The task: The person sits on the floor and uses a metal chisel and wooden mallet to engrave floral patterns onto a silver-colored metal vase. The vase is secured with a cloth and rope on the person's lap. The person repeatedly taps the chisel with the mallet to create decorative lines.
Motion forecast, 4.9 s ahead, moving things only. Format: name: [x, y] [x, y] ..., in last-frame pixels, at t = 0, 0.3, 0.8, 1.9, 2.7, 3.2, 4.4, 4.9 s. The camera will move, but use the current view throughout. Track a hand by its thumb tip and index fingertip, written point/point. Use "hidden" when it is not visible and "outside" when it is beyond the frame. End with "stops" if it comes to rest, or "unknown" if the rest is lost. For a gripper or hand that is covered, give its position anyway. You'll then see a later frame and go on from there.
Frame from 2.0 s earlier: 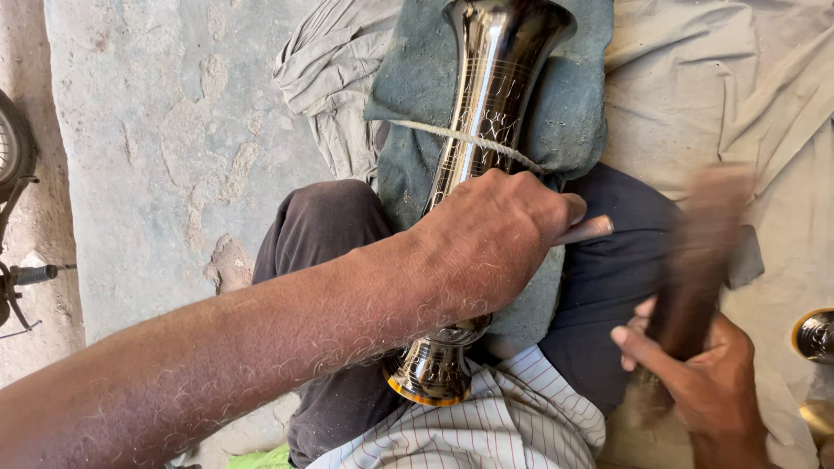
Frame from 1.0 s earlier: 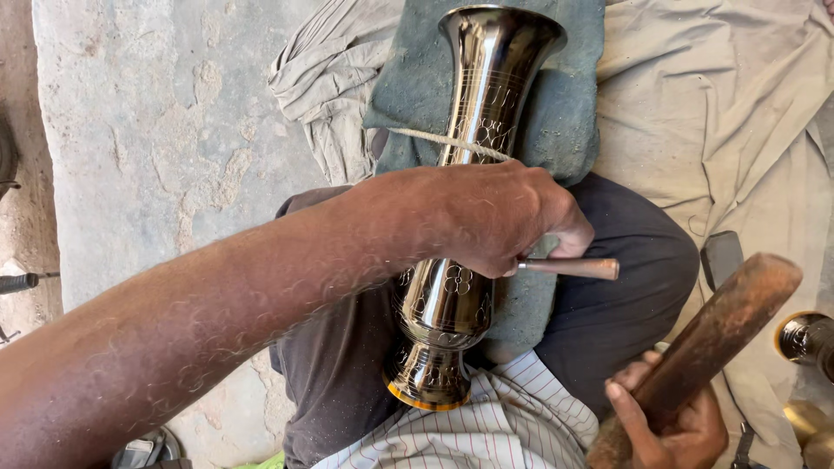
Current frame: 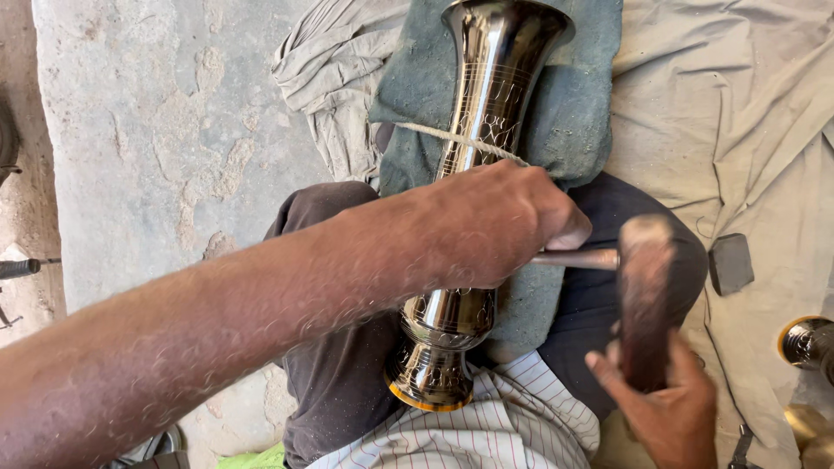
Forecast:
metal chisel: [571, 258] [555, 232] [526, 214] [517, 221] [547, 258] [536, 310] [552, 304] [550, 279]
wooden mallet stick: [645, 306] [714, 252] [674, 198] [766, 317] [700, 326] [717, 431] [671, 388] [651, 351]
left hand: [539, 231]/[552, 250] [510, 229]/[536, 223] [483, 242]/[517, 204] [474, 258]/[504, 219] [523, 238]/[539, 242] [517, 273]/[505, 287] [520, 272]/[526, 274] [528, 254]/[552, 257]
right hand: [593, 362]/[617, 339] [662, 317]/[691, 286] [689, 263]/[698, 202] [732, 302]/[742, 266] [613, 381]/[634, 357] [599, 382]/[628, 382] [574, 392]/[592, 395] [585, 381]/[607, 370]

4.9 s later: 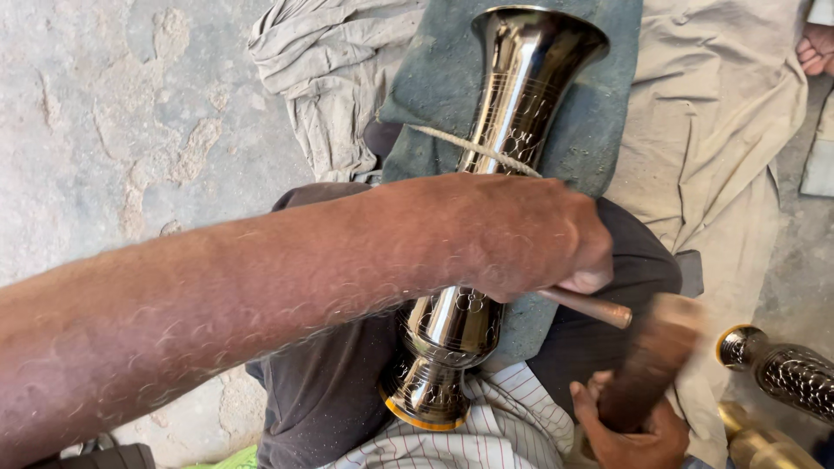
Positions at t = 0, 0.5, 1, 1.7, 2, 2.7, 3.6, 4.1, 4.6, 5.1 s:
metal chisel: [582, 305] [572, 269] [534, 221] [489, 209] [539, 237] [548, 313] [564, 291] [552, 275] [521, 230] [453, 201]
wooden mallet stick: [645, 369] [694, 317] [701, 199] [778, 60] [783, 292] [751, 420] [712, 351] [683, 319] [692, 217] [619, 114]
left hand: [560, 279]/[585, 283] [540, 248]/[564, 261] [486, 253]/[525, 220] [480, 267]/[479, 219] [492, 258]/[528, 239] [501, 294]/[544, 298] [525, 270]/[585, 276] [513, 272]/[547, 272] [486, 254]/[524, 229] [459, 258]/[456, 208]
right hand: [580, 396]/[602, 385] [635, 371]/[669, 338] [695, 279]/[705, 234] [722, 204]/[731, 167] [685, 321]/[710, 277] [661, 374]/[687, 372] [626, 362]/[662, 357] [655, 348]/[683, 333] [733, 282]/[740, 255] [708, 120]/[693, 95]

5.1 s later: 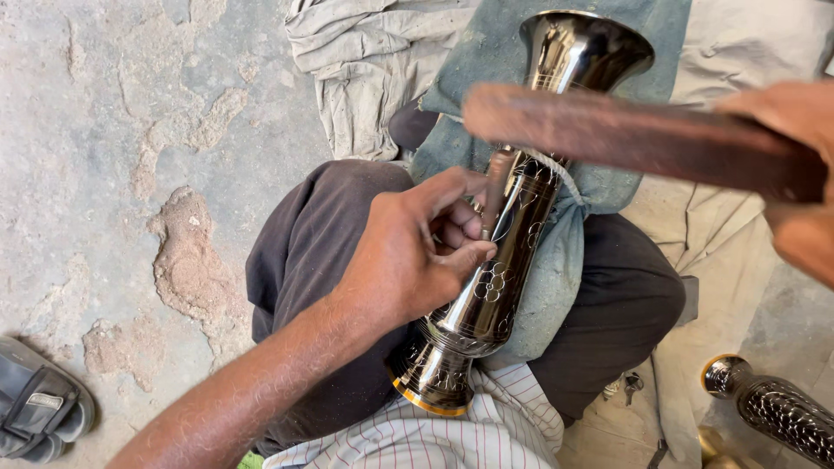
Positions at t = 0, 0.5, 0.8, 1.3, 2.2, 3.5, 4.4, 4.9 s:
metal chisel: [494, 195] [412, 197] [401, 223] [499, 248] [544, 232] [579, 250] [571, 244] [493, 231]
wooden mallet stick: [645, 138] [665, 143] [597, 315] [593, 291] [778, 159] [706, 376] [719, 227] [783, 143]
left hand: [492, 250]/[496, 202] [454, 245]/[429, 217] [447, 235]/[426, 211] [510, 280]/[511, 239] [525, 281]/[547, 219] [529, 264]/[570, 242] [521, 269]/[562, 234] [498, 278]/[491, 240]
right hand: [730, 153]/[717, 128] [679, 253]/[697, 198] [527, 380]/[541, 340] [545, 352]/[553, 306] [717, 246]/[722, 200] [602, 375]/[631, 367] [676, 292]/[697, 254] [730, 221]/[696, 164]

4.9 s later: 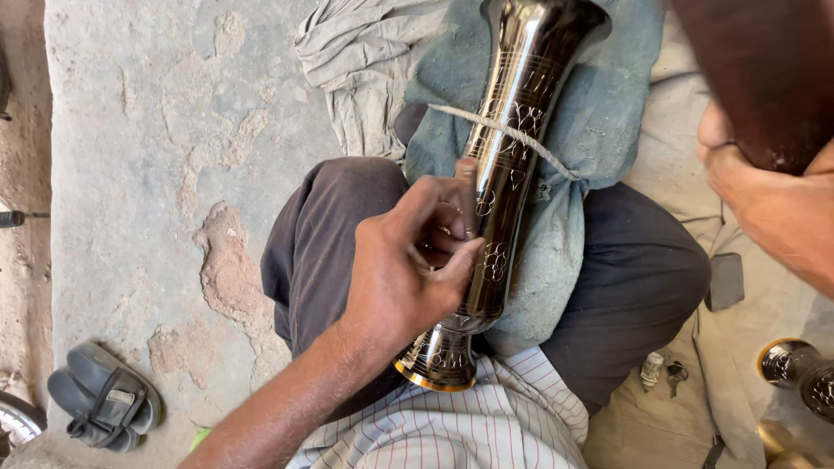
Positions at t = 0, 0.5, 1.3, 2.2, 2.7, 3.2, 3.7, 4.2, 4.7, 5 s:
metal chisel: [468, 198] [436, 227] [502, 211] [560, 264] [555, 224] [494, 192] [495, 201] [476, 208] [466, 214] [562, 275]
wooden mallet stick: [762, 78] [502, 130] [709, 88] [728, 330] [722, 374] [781, 140] [719, 101] [750, 88] [660, 142] [719, 305]
left hand: [478, 245]/[464, 207] [472, 247]/[439, 235] [498, 259]/[500, 205] [519, 260]/[563, 253] [504, 243]/[545, 220] [481, 252]/[489, 182] [485, 254]/[492, 200] [477, 260]/[479, 211] [481, 250]/[472, 225] [516, 279]/[564, 261]
right hand: [719, 169]/[674, 113] [700, 182]/[642, 118] [676, 172]/[661, 115] [636, 345]/[658, 330] [614, 354]/[644, 354] [695, 210]/[720, 163] [664, 170]/[667, 145] [682, 161]/[670, 150] [723, 203]/[737, 116] [628, 334]/[656, 292]

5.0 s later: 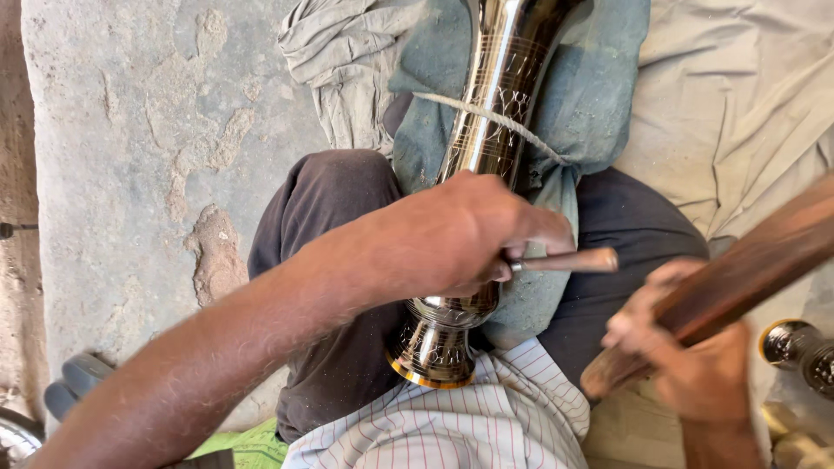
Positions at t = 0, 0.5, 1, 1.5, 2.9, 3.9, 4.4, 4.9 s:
metal chisel: [560, 262] [561, 293] [506, 219] [484, 213] [571, 286] [568, 308] [570, 288] [555, 247]
wooden mallet stick: [723, 287] [638, 358] [710, 305] [704, 123] [686, 379] [608, 368] [634, 335] [658, 282]
left hand: [513, 268]/[562, 247] [526, 266]/[553, 282] [477, 259]/[484, 235] [488, 266]/[475, 223] [526, 264]/[573, 278] [530, 290]/[562, 294] [560, 264]/[573, 270] [512, 247]/[561, 221]
right hand: [630, 321]/[657, 277] [591, 374]/[610, 369] [648, 335]/[673, 307] [722, 210]/[719, 183] [601, 376]/[624, 369] [583, 389]/[603, 377] [594, 375]/[615, 359] [629, 346]/[647, 317]

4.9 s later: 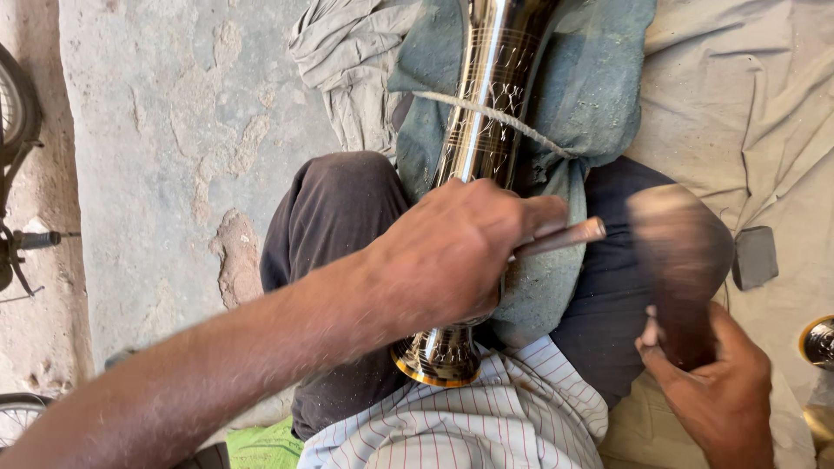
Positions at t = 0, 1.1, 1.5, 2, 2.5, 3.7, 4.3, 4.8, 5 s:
metal chisel: [556, 240] [522, 219] [549, 233] [572, 275] [446, 197] [556, 261] [555, 279] [514, 220] [487, 199]
wooden mallet stick: [678, 274] [673, 177] [759, 249] [722, 371] [630, 292] [733, 330] [720, 336] [803, 315] outside
left hand: [512, 241]/[562, 212] [498, 265]/[500, 231] [502, 263]/[537, 231] [547, 264]/[552, 262] [486, 240]/[473, 211] [510, 250]/[563, 245] [524, 254]/[573, 260] [475, 247]/[510, 202] [463, 236]/[483, 191]
right hand: [647, 342]/[666, 311] [736, 237]/[723, 202] [674, 315]/[686, 294] [633, 360]/[657, 355] [554, 350]/[567, 324] [603, 361]/[635, 330] [643, 364]/[671, 348] [724, 297]/[751, 296] [756, 287]/[795, 295]

